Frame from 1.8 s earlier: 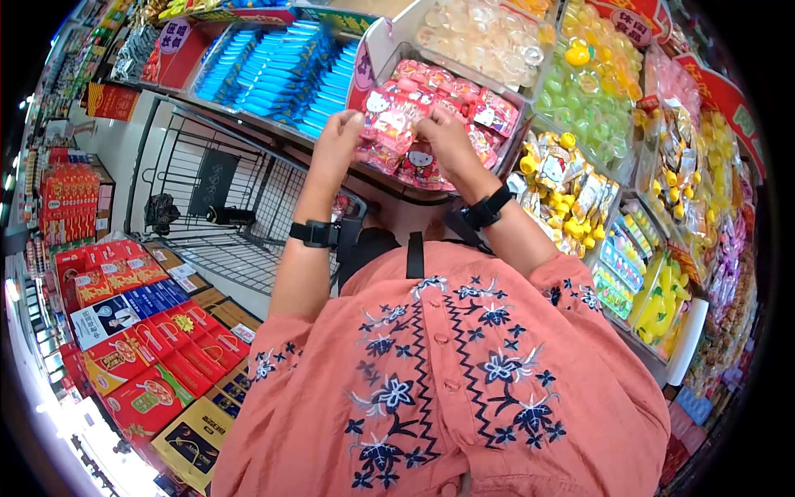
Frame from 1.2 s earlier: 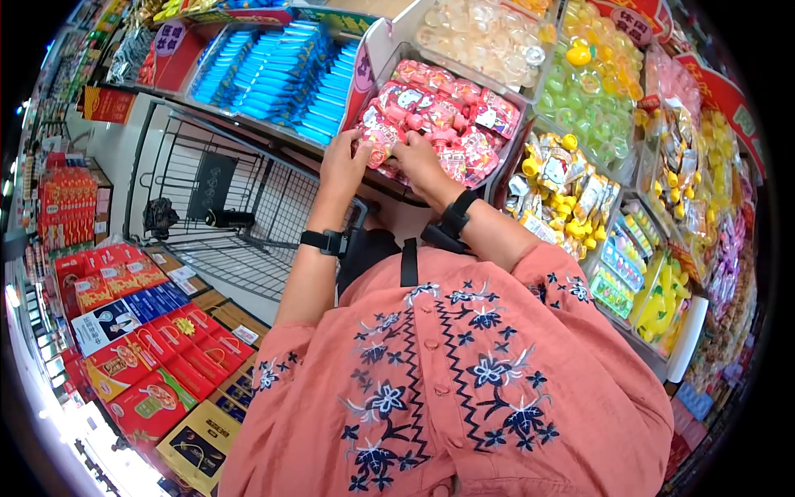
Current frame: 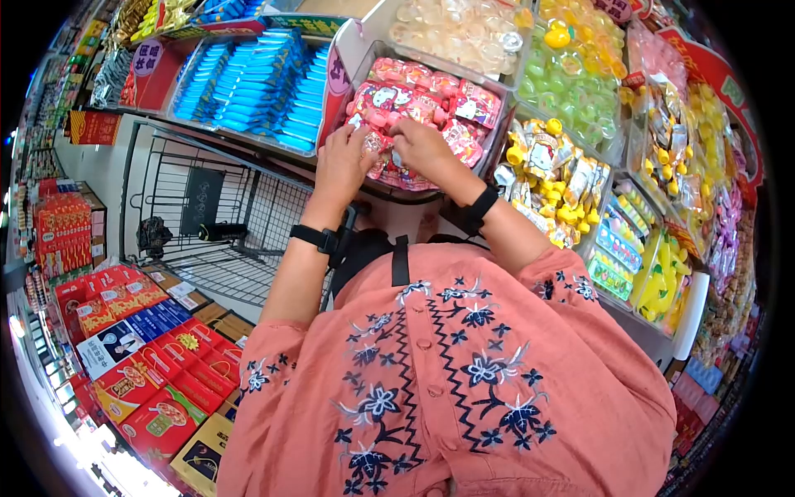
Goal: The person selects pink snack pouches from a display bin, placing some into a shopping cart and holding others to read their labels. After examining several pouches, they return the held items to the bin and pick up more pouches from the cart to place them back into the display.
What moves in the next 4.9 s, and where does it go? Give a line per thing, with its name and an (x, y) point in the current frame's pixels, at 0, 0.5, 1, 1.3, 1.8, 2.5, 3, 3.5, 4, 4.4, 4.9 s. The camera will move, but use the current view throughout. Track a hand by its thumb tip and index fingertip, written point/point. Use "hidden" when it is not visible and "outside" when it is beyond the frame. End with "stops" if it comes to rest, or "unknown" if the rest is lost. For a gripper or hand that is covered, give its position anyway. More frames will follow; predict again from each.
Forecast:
pink Hello Kitty snack pouch: hidden hidden hidden hidden (320, 224) (320, 224) (318, 223) (326, 232) (288, 234) (295, 191) (378, 167)
left hand: (371, 156)/(365, 126) (385, 131)/(378, 112) (379, 153)/(373, 122) (375, 154)/(369, 124) (289, 165)/(281, 155) (309, 242)/(303, 242) (304, 221)/(297, 218) (312, 230)/(308, 231) (286, 234)/(283, 241) (278, 173)/(282, 196) (353, 116)/(348, 115)
right hand: (397, 136)/(393, 132) (406, 129)/(396, 124) (421, 129)/(409, 129) (413, 148)/(405, 146) (380, 184)/(374, 183) (339, 221)/(341, 220) (326, 221)/(329, 224) (335, 223)/(336, 222) (322, 212)/(322, 204) (309, 221)/(295, 159) (382, 143)/(370, 136)

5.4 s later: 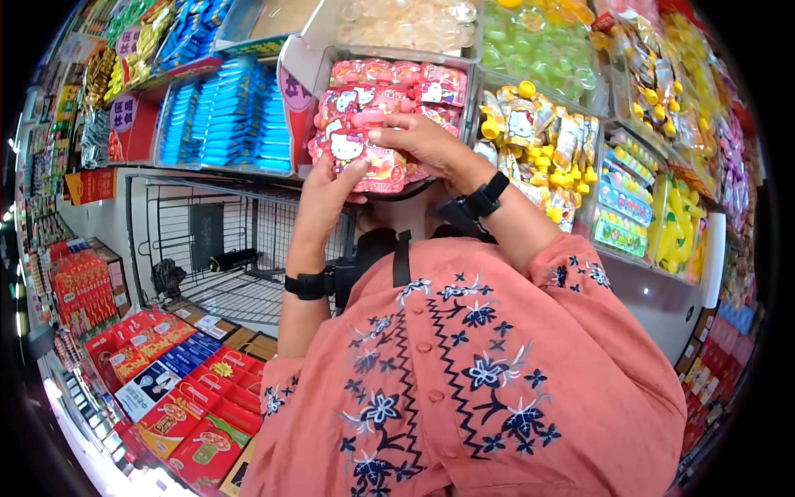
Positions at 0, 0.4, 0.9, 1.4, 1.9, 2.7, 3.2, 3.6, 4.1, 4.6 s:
pink Hello Kitty snack pouch: (366, 160) (354, 151) (357, 145) (423, 108) (435, 107) stops
pink Hello Kitty snack pouch: (319, 217) (319, 217) (319, 217) (319, 217) (319, 217) (319, 217) (319, 217) (319, 217) (319, 217) (335, 221)
left hand: (363, 161)/(360, 149) (342, 149)/(347, 141) (340, 154)/(350, 149) (386, 125)/(379, 117) (431, 144)/(424, 124) (440, 158)/(445, 127) (424, 131)/(423, 104) (269, 194)/(270, 196) (305, 220)/(301, 224) (325, 223)/(321, 226)
right hand: (373, 135)/(360, 130) (371, 132)/(373, 136) (378, 140)/(371, 136) (436, 92)/(432, 86) (444, 100)/(454, 92) (452, 104)/(454, 91) (449, 85)/(448, 74) (350, 167)/(349, 167) (321, 232)/(323, 229) (318, 229)/(322, 228)

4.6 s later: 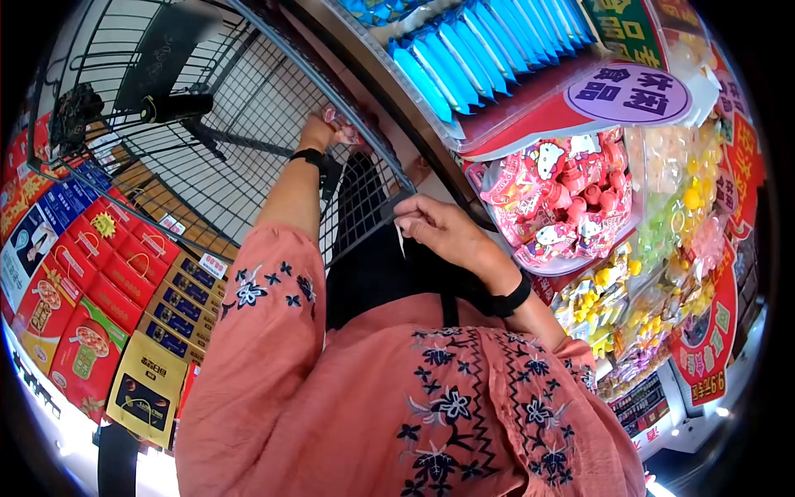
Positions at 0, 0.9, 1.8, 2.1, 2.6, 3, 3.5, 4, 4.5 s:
pink Hello Kitty snack pouch: (343, 127) (571, 348) (615, 371) (616, 368) (605, 357) (591, 362) (580, 336) (595, 320) (601, 310)
left hand: (329, 122)/(320, 120) (526, 337)/(533, 264) (610, 344)/(602, 320) (613, 340)/(609, 322) (592, 323)/(584, 306) (583, 319)/(578, 307) (559, 322)/(550, 286) (563, 301)/(555, 276) (573, 298)/(567, 275)
right hand: (404, 224)/(399, 215) (599, 324)/(581, 298) (636, 349)/(627, 336) (627, 343)/(609, 332) (609, 341)/(596, 337) (598, 346)/(579, 335) (573, 320)/(559, 309) (592, 315)/(581, 315) (594, 297)/(585, 295)

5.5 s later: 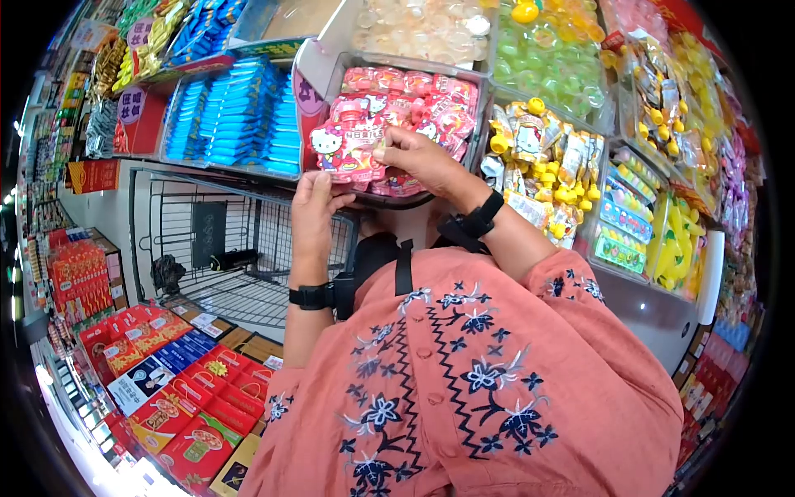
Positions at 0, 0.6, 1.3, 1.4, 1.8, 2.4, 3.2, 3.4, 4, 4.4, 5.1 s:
pink Hello Kitty snack pouch: (349, 152) (361, 167) (366, 155) (368, 153) (365, 154) (349, 155) (375, 82) (379, 81) stops
left hand: (323, 172)/(331, 176) (322, 162)/(335, 158) (338, 159)/(341, 159) (342, 161)/(345, 160) (343, 167)/(351, 169) (321, 157)/(334, 153) (356, 76)/(364, 79) (365, 81)/(354, 78) (371, 97)/(356, 88) (372, 94)/(363, 76) (319, 146)/(315, 139)
right hand: (374, 152)/(389, 158) (382, 148)/(383, 156) (388, 137)/(383, 126) (390, 137)/(386, 124) (386, 141)/(377, 129) (401, 132)/(387, 127) (452, 123)/(439, 121) (450, 121)/(438, 121) (441, 121)/(430, 123) (443, 121)/(433, 123) (442, 105)/(430, 105)

